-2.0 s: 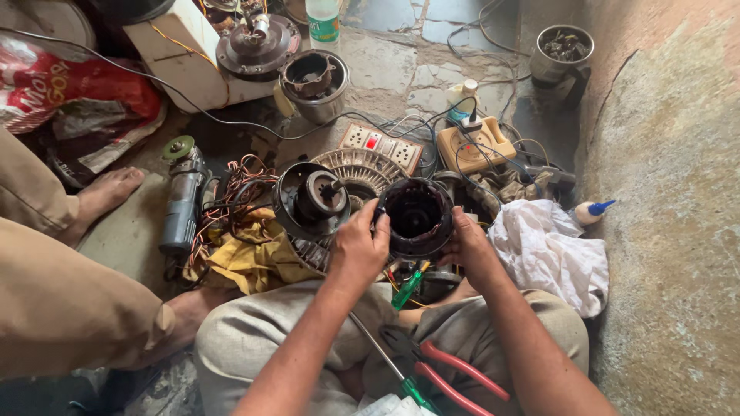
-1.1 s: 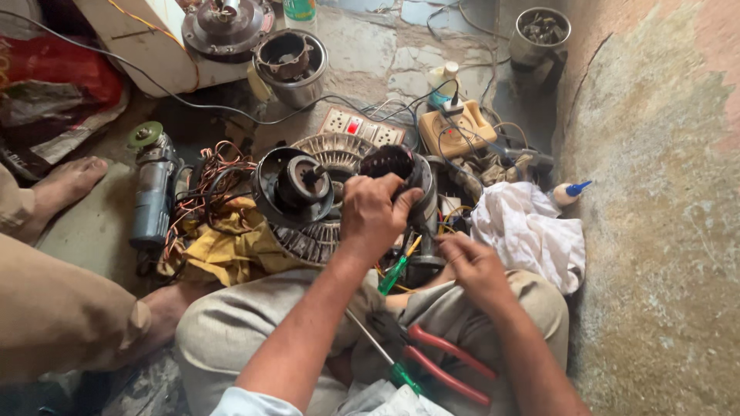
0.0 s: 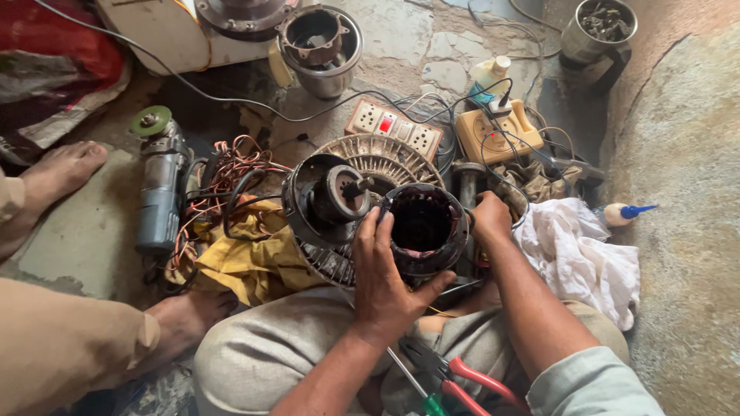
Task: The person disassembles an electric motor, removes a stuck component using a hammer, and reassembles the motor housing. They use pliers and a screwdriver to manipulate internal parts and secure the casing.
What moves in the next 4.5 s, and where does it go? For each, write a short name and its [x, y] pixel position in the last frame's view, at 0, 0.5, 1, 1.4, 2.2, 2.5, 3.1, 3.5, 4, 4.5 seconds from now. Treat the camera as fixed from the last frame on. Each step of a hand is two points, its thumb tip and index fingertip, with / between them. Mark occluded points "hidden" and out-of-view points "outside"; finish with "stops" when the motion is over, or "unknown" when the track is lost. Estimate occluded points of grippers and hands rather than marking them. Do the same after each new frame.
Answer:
black motor housing with stator: [423, 228] [446, 242] [454, 240] [472, 265] [480, 284] [487, 286] [472, 289] [480, 300] [485, 291] [478, 303]
flanged metal pipe: [467, 202] [537, 234] outside [628, 289] [592, 296] [612, 294] [619, 270] [691, 247] [568, 302] [617, 319]
left hand: [450, 278]/[388, 218] [464, 289]/[420, 220] [475, 289]/[432, 189] [493, 320]/[445, 219] [501, 338]/[460, 247] [511, 346]/[470, 251] [495, 262]/[461, 217] [465, 286]/[472, 228] [479, 339]/[478, 269] [441, 291]/[439, 273]
right hand: [455, 198]/[477, 186] [518, 225]/[531, 216] outside [626, 323]/[695, 286] [549, 326]/[594, 285] [565, 317]/[614, 280] [610, 287]/[643, 267] outside [624, 268]/[591, 256] [636, 287]/[605, 272]

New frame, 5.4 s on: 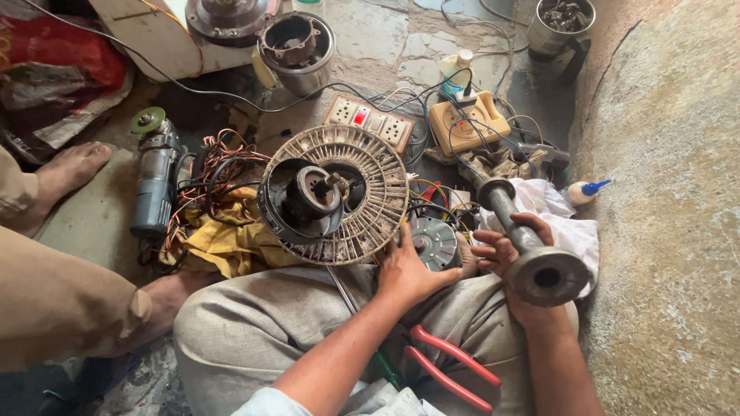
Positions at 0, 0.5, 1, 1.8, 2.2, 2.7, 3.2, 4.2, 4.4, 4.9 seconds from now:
black motor housing with stator: [430, 246] [449, 258] [402, 223] [378, 216] [381, 216] [377, 212] [347, 197] [335, 194] [330, 199] [335, 206]
flanged metal pipe: [519, 233] [570, 226] [460, 194] [433, 191] [434, 192] [426, 190] [424, 197] [363, 177] [281, 186] [275, 203]
rotor with black end cover: [305, 199] [305, 199] [305, 199] [304, 189] [251, 146] [233, 179] [247, 152] stops
left hand: [456, 276]/[399, 219] [440, 264]/[431, 225] [344, 197]/[401, 208] [286, 195]/[245, 173] [202, 137]/[194, 131] [201, 147]/[175, 165] [367, 226]/[301, 161] [366, 232]/[300, 147] [361, 234]/[298, 154] [363, 239]/[305, 161]
right hand: [509, 243]/[517, 219] [559, 239]/[575, 214] [443, 200]/[462, 182] [405, 203]/[436, 175] [412, 203]/[431, 177] [406, 191]/[429, 171] [409, 191]/[420, 182] [422, 178]/[421, 188] [306, 155]/[317, 182] [278, 189]/[296, 188]

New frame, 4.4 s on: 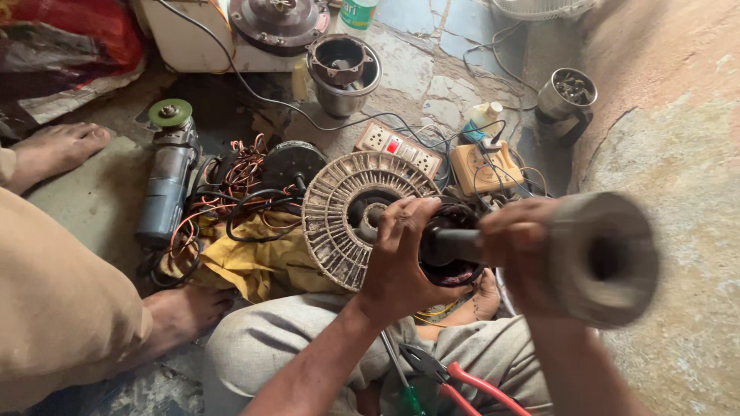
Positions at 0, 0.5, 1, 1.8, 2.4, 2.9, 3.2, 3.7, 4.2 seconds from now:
black motor housing with stator: [447, 244] [455, 252] [403, 223] [386, 205] [390, 206] [393, 201] [390, 203] [390, 201] [413, 197]
flanged metal pipe: [526, 251] [518, 265] [633, 233] [476, 318] [466, 316] stops
small red-handled wire cutter: [471, 253] [471, 253] [471, 253] [471, 253] [471, 253] [471, 253] [477, 238] [488, 212] [538, 238]
left hand: [471, 282]/[434, 198] [474, 288]/[444, 207] [379, 208]/[369, 194] [358, 184]/[364, 200] [363, 186]/[368, 206] [364, 192]/[379, 196] [366, 204]/[380, 201] [367, 204]/[362, 203] [404, 229]/[399, 212]
right hand: [537, 220]/[514, 242] [478, 244]/[479, 242] [603, 231]/[613, 207] [450, 330]/[447, 307] [469, 235]/[450, 219] [455, 225]/[451, 219] [460, 242]/[458, 230] [487, 210]/[488, 204] [511, 223]/[508, 208]

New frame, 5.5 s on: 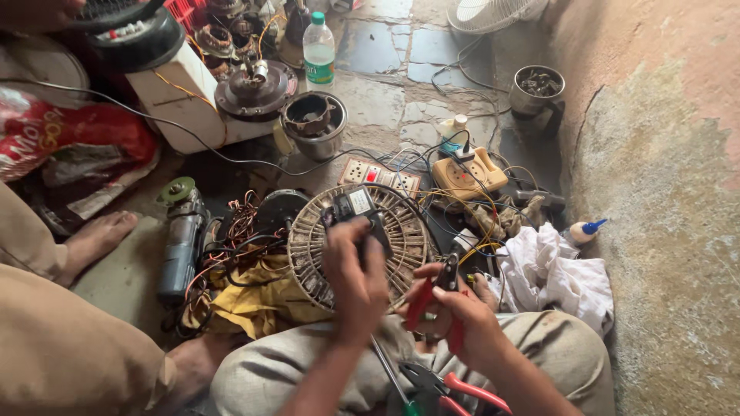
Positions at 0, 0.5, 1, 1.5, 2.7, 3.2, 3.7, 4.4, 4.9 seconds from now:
black motor housing with stator: [358, 222] [353, 235] [348, 238] [346, 242] [342, 223] [343, 229] [358, 229] [375, 233] [372, 228]
small red-handled wire cutter: [443, 297] [402, 241] [383, 233] [393, 243] [445, 277] [467, 264] [471, 254] [465, 266] [435, 242]
left hand: [371, 241]/[366, 226] [376, 199]/[368, 195] [379, 214]/[377, 204] [369, 183]/[378, 178] [344, 234]/[345, 218] [351, 250]/[331, 235] [339, 186]/[319, 186] [376, 225]/[350, 191] [388, 232]/[369, 186]
right hand: [442, 294]/[421, 276] [407, 254]/[404, 189] [397, 246]/[384, 181] [398, 266]/[394, 218] [430, 286]/[432, 272] [456, 273]/[471, 238] [462, 262]/[474, 242] [453, 276]/[470, 251] [421, 254]/[448, 221]

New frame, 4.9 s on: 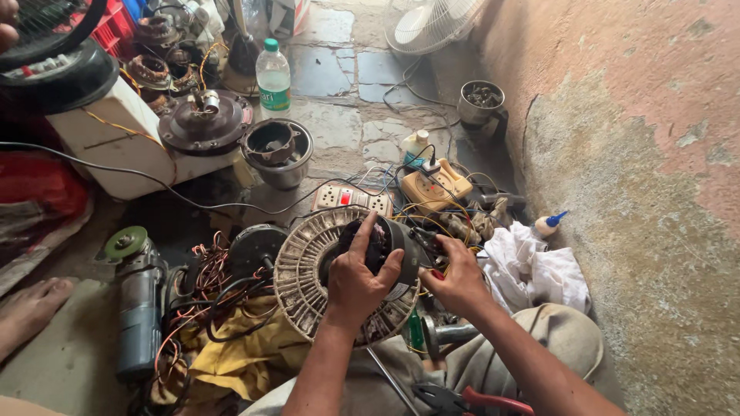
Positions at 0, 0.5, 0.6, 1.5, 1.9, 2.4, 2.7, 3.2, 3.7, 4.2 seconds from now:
black motor housing with stator: [380, 253] [382, 251] [383, 251] [388, 253] [388, 252] [361, 253] [360, 249] [358, 253] [363, 262] [346, 268]
flanged metal pipe: [460, 333] [460, 333] [460, 333] [460, 333] [460, 333] [470, 331] [472, 331] [479, 304] [493, 299] [549, 243]
small red-handled wire cutter: [432, 257] [440, 247] [440, 246] [450, 268] [447, 273] [450, 291] stops
left hand: [398, 254]/[371, 211] [400, 254]/[373, 210] [403, 253]/[375, 209] [400, 250]/[383, 213] [395, 248]/[378, 250] [343, 234]/[361, 247] [337, 234]/[353, 248] [332, 235]/[351, 240] [342, 243]/[352, 266] [338, 246]/[348, 271]
right hand: [422, 271]/[440, 235] [432, 260]/[441, 216] [437, 262]/[442, 223] [437, 282]/[457, 254] [443, 260]/[437, 248] [453, 349]/[447, 323] [454, 355]/[450, 326] [455, 316]/[451, 293] [468, 317]/[464, 286] [502, 249]/[501, 239]

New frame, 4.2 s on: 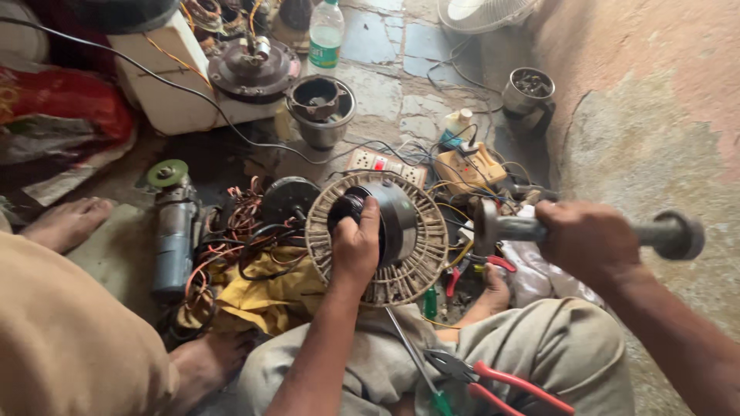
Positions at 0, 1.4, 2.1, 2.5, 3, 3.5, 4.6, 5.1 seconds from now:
black motor housing with stator: [377, 225] [391, 220] [395, 226] [385, 221] [421, 217] [396, 222] [420, 220] [402, 230]
flanged metal pipe: [584, 231] [602, 241] [553, 283] [576, 250] [602, 230] [584, 257] [599, 284] [620, 241]
left hand: [374, 202]/[377, 230] [352, 196]/[376, 188] [365, 205]/[384, 204] [352, 196]/[369, 202] [446, 264]/[434, 235] [370, 198]/[389, 207] [405, 209]/[403, 221] [404, 213]/[393, 228]
right hand: [536, 228]/[537, 218] [565, 228]/[564, 223] [523, 256]/[520, 239] [547, 252]/[556, 232] [560, 230]/[571, 207] [532, 261]/[538, 243] [560, 305]/[541, 288] [587, 249]/[588, 233]

